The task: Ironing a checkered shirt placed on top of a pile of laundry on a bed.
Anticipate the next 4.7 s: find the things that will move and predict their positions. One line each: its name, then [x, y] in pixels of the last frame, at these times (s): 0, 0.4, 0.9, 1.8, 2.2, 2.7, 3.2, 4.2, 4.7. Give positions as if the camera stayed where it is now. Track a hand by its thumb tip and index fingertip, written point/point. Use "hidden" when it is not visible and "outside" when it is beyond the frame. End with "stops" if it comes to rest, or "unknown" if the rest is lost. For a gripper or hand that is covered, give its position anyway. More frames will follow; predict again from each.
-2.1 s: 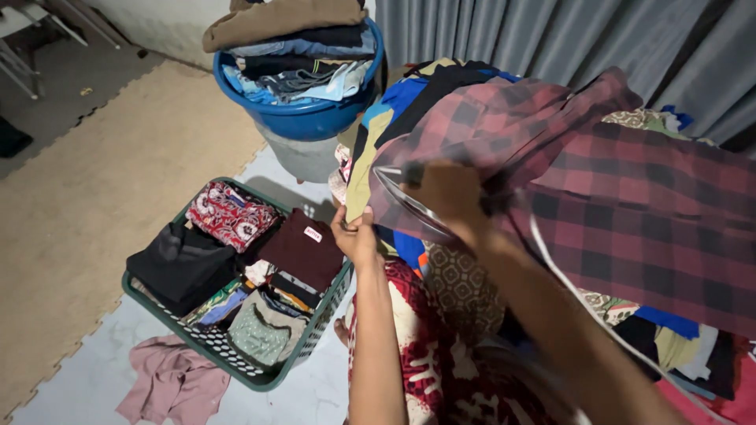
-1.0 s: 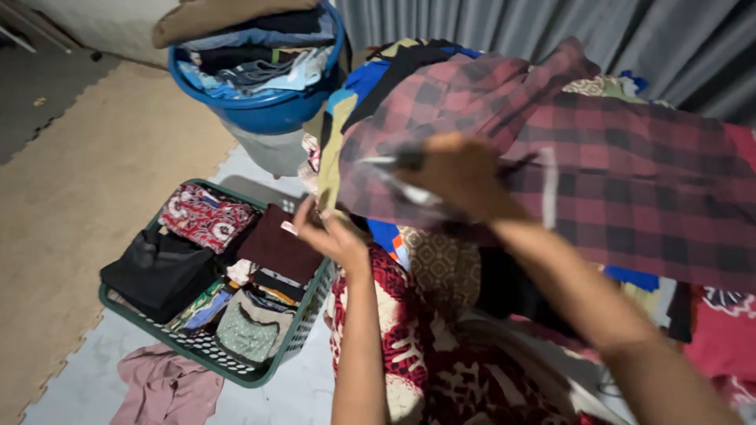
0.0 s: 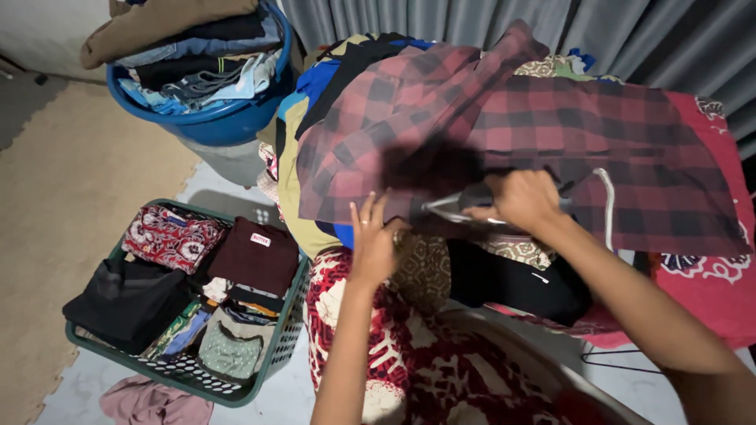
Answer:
clothes iron: [484, 207] [493, 208] [499, 223] outside outside outside outside stops
red and black checkered shirt: [502, 148] [502, 148] [502, 148] [502, 148] [502, 148] [502, 148] [502, 148] [489, 169] [488, 151]
left hand: [409, 240]/[405, 228] [417, 237]/[409, 233] [410, 225]/[404, 211] [623, 247]/[636, 209] [634, 251]/[647, 215] [629, 246]/[637, 210] [415, 187]/[401, 157] [333, 179]/[334, 177] [342, 194]/[341, 186]
right hand: [467, 221]/[494, 197] [471, 218]/[500, 195] [472, 233]/[488, 208] outside outside outside [645, 210]/[703, 207] [489, 87]/[487, 83] [614, 180]/[634, 163]

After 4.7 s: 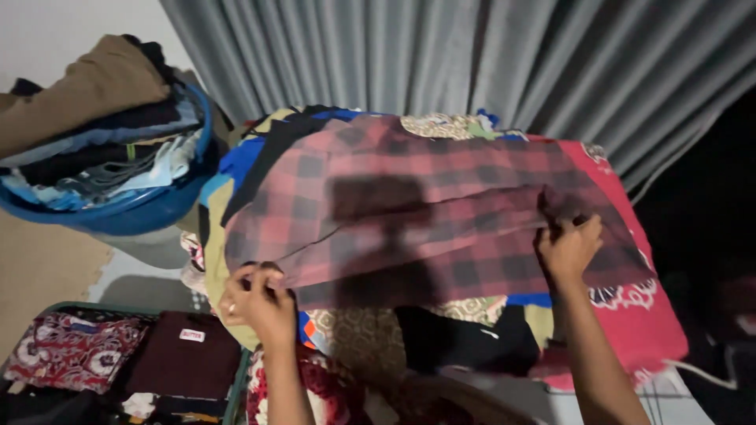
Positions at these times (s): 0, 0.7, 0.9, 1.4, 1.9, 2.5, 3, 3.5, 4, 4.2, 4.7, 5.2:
red and black checkered shirt: [425, 213] [410, 218] [412, 216] [420, 214] [418, 213] [419, 214] [419, 214] [421, 214] [415, 221] [413, 222] [406, 213] [405, 217]
left hand: [281, 287]/[279, 278] [311, 275]/[274, 260] [308, 296]/[274, 271] [299, 293]/[256, 273] [292, 293]/[252, 273] [290, 292]/[270, 271] [294, 294]/[286, 274] [295, 293]/[287, 276] [292, 292]/[248, 276] [377, 264]/[370, 239] [470, 248]/[462, 216] [466, 247]/[459, 218]
right hand: [542, 228]/[555, 210] [563, 198]/[570, 195] [578, 243]/[591, 233] [399, 216]/[401, 210] [381, 227]/[386, 217] [387, 234]/[389, 223] [401, 234]/[404, 226] [389, 210]/[390, 194] [519, 206]/[527, 197] [602, 251]/[607, 249] [579, 253]/[622, 262] [609, 231]/[611, 233]

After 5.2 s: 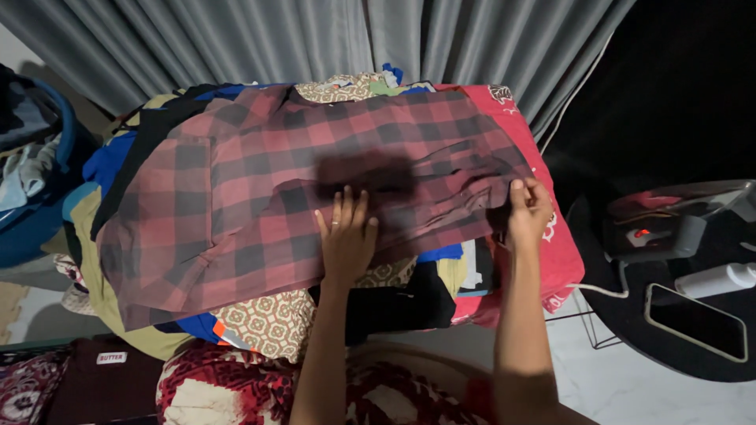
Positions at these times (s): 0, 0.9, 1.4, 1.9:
left hand: [374, 222]/[363, 192] [311, 198]/[303, 182] [305, 196]/[304, 194] [302, 194]/[301, 192]
right hand: [513, 182]/[516, 184] [505, 184]/[515, 190] [511, 179]/[521, 180] [517, 153]/[528, 158]

